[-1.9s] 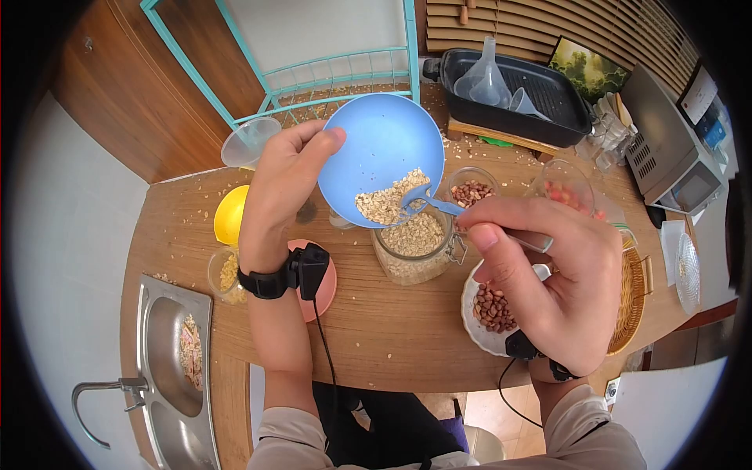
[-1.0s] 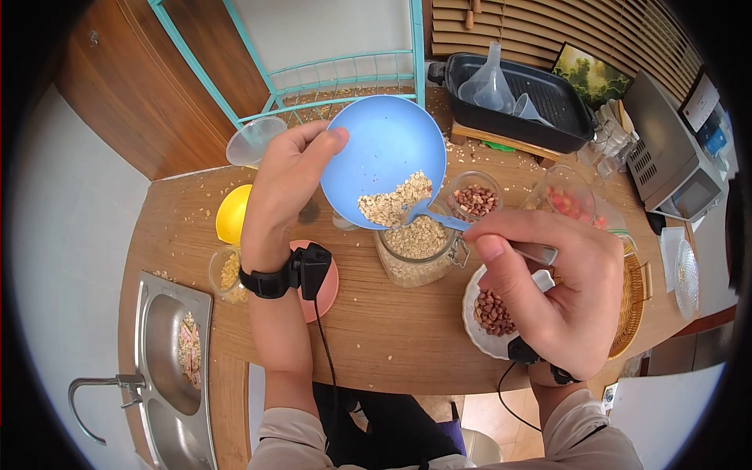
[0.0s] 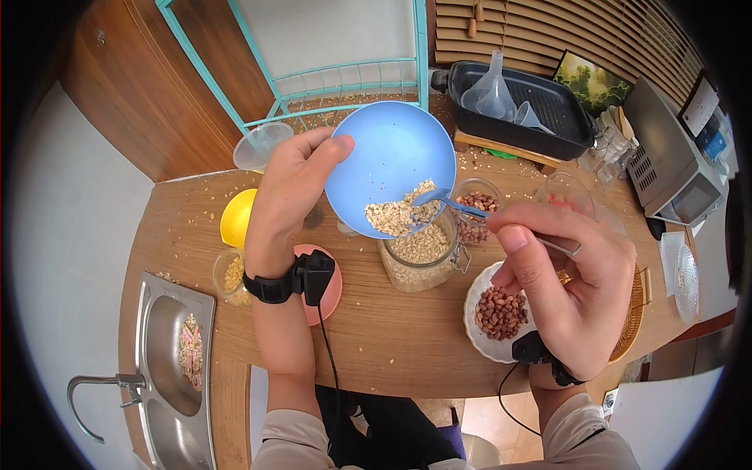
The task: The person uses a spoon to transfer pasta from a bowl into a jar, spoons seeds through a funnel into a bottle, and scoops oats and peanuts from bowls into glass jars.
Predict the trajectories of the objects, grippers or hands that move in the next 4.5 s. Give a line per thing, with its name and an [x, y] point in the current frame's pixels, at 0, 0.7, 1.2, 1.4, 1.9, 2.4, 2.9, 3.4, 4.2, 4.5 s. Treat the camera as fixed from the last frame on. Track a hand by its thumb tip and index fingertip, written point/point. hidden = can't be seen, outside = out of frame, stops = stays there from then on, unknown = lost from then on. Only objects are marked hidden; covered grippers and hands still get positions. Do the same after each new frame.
metal spoon: [491, 217] [487, 226] [488, 229] [479, 226] [480, 231] [485, 237] [484, 225] [482, 234] [488, 215] [490, 218]
right hand: [512, 226]/[505, 225] [514, 230]/[506, 230] [512, 234]/[508, 233] [504, 233]/[498, 229] [497, 242]/[488, 235] [503, 248]/[494, 239] [506, 235]/[497, 229] [497, 246]/[493, 234] [507, 222]/[502, 217] [504, 230]/[505, 219]

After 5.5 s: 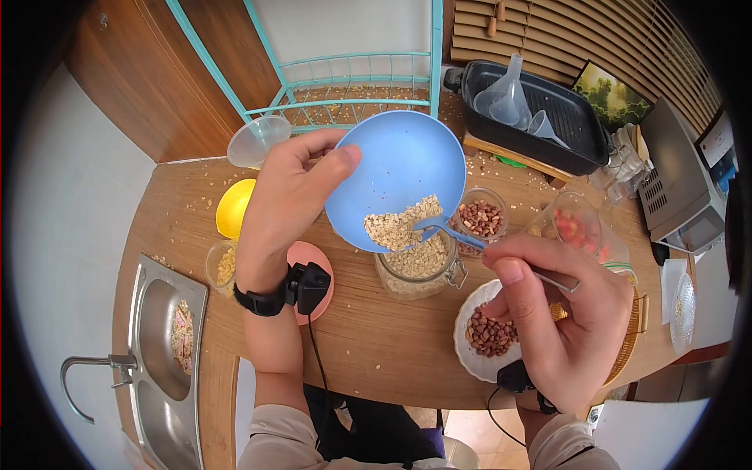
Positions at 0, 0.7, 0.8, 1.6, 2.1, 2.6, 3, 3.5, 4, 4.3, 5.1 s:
metal spoon: [491, 249] [501, 233] [511, 225] [488, 253] [497, 256] [502, 264] [484, 249] [474, 267] [475, 274] [480, 268] [478, 279]
left hand: [358, 149]/[361, 143] [349, 140]/[353, 142] [346, 141]/[354, 144] [341, 137]/[344, 160] [342, 140]/[346, 155] [344, 138]/[341, 165] [346, 138]/[347, 156] [350, 141]/[359, 153] [354, 142]/[361, 146] [354, 142]/[362, 144] [357, 141]/[363, 150]
right hand: [515, 261]/[506, 255] [545, 243]/[535, 235] [564, 228]/[550, 222] [537, 244]/[522, 249] [555, 246]/[538, 247] [559, 252]/[544, 261] [524, 260]/[512, 254] [478, 300]/[489, 280] [492, 295]/[487, 291] [506, 290]/[495, 289] [504, 296]/[495, 294]

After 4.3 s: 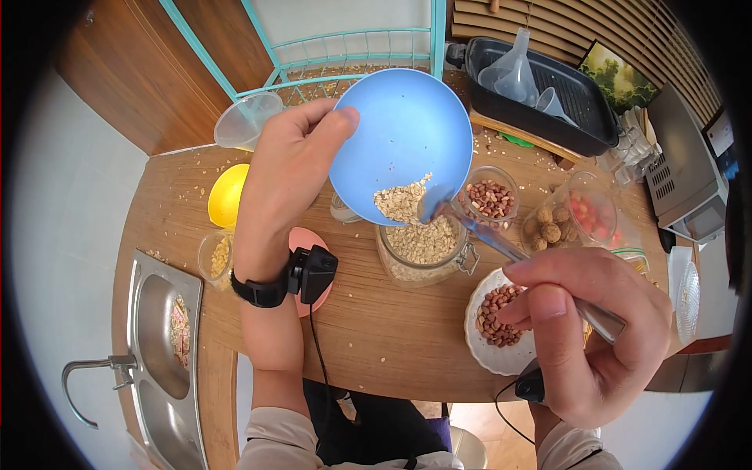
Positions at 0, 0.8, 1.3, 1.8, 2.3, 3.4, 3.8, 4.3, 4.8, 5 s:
blue plastic bowl: [401, 147] [400, 150] [409, 156] [402, 153] [404, 156] [410, 165] [408, 162] stops
metal spoon: [513, 254] [509, 266] [504, 252] [512, 262] [517, 243] [516, 246] [518, 262] [526, 240] [524, 261] [525, 248]
left hand: [352, 112]/[362, 116] [356, 110]/[363, 122] [361, 112]/[369, 124] [358, 115]/[363, 120] [359, 115]/[367, 119] [370, 123]/[374, 123] [369, 121]/[371, 122] stops
right hand: [547, 281]/[530, 278] [542, 287]/[528, 284] [539, 281]/[530, 268] [551, 282]/[548, 268] [552, 264]/[543, 255] [548, 266]/[535, 261] [555, 276]/[543, 272] [563, 258]/[546, 247] [567, 276]/[552, 267] [569, 267]/[552, 259]

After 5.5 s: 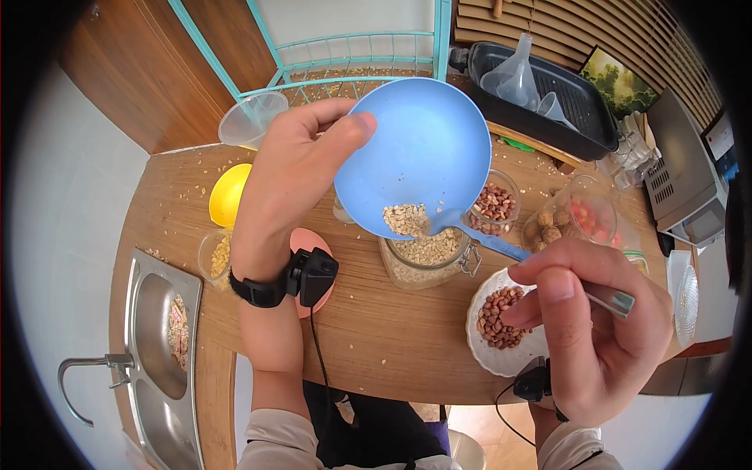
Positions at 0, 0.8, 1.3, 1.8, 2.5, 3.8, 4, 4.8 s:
metal spoon: [525, 257] [505, 258] [515, 268] [517, 248] [528, 244] [519, 266] [524, 263] [528, 257]
right hand: [561, 271]/[545, 264] [535, 279]/[524, 274] [552, 284]/[541, 284] [553, 267]/[539, 260] [561, 262]/[546, 248] [555, 280]/[538, 271] [563, 277]/[548, 264] [572, 265]/[551, 268]

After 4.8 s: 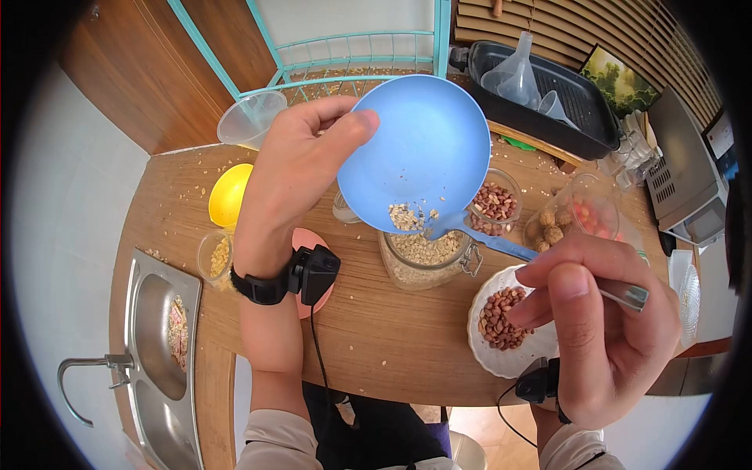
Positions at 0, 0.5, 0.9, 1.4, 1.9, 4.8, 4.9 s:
blue plastic bowl: [414, 154] [421, 158] [419, 158] [418, 157] [422, 161] [402, 229] [407, 197]
metal spoon: [531, 255] [513, 255] [527, 262] [534, 257] [531, 262] hidden [546, 238]
left hand: [371, 114]/[380, 115] [377, 112]/[382, 127] [376, 112]/[385, 125] [374, 116]/[382, 120] [381, 117]/[387, 120] [353, 213]/[353, 233] [398, 124]/[389, 156]
right hand: [576, 263]/[555, 266] [551, 274]/[534, 263] [572, 275]/[553, 270] [588, 266]/[561, 264] [576, 271]/[555, 270] [581, 297]/[586, 277] [651, 296]/[645, 276]

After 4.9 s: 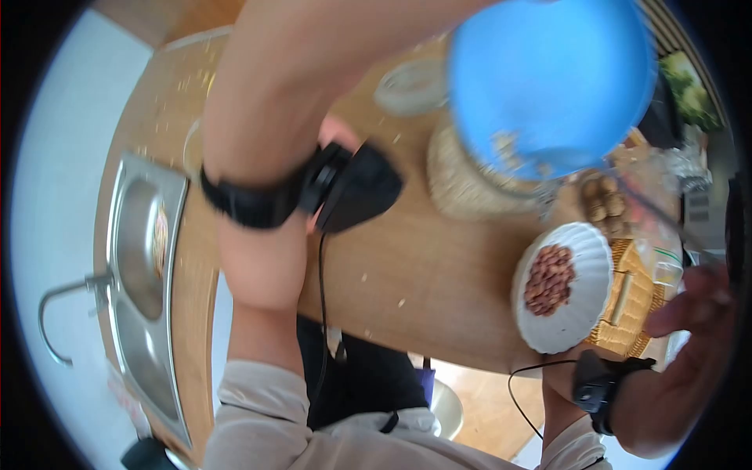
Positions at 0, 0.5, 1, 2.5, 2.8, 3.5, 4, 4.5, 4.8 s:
blue plastic bowl: [550, 80] [588, 78] [584, 59] [580, 52] [580, 51] [576, 57] [580, 60] [577, 53] [573, 54]
metal spoon: [652, 209] [702, 246] [716, 234] [710, 211] [707, 227] [700, 229] [696, 234] [707, 222] [706, 211]
left hand: outside/[532, 14] [578, 3]/[547, 7] outside outside outside outside [575, 2]/outside outside outside

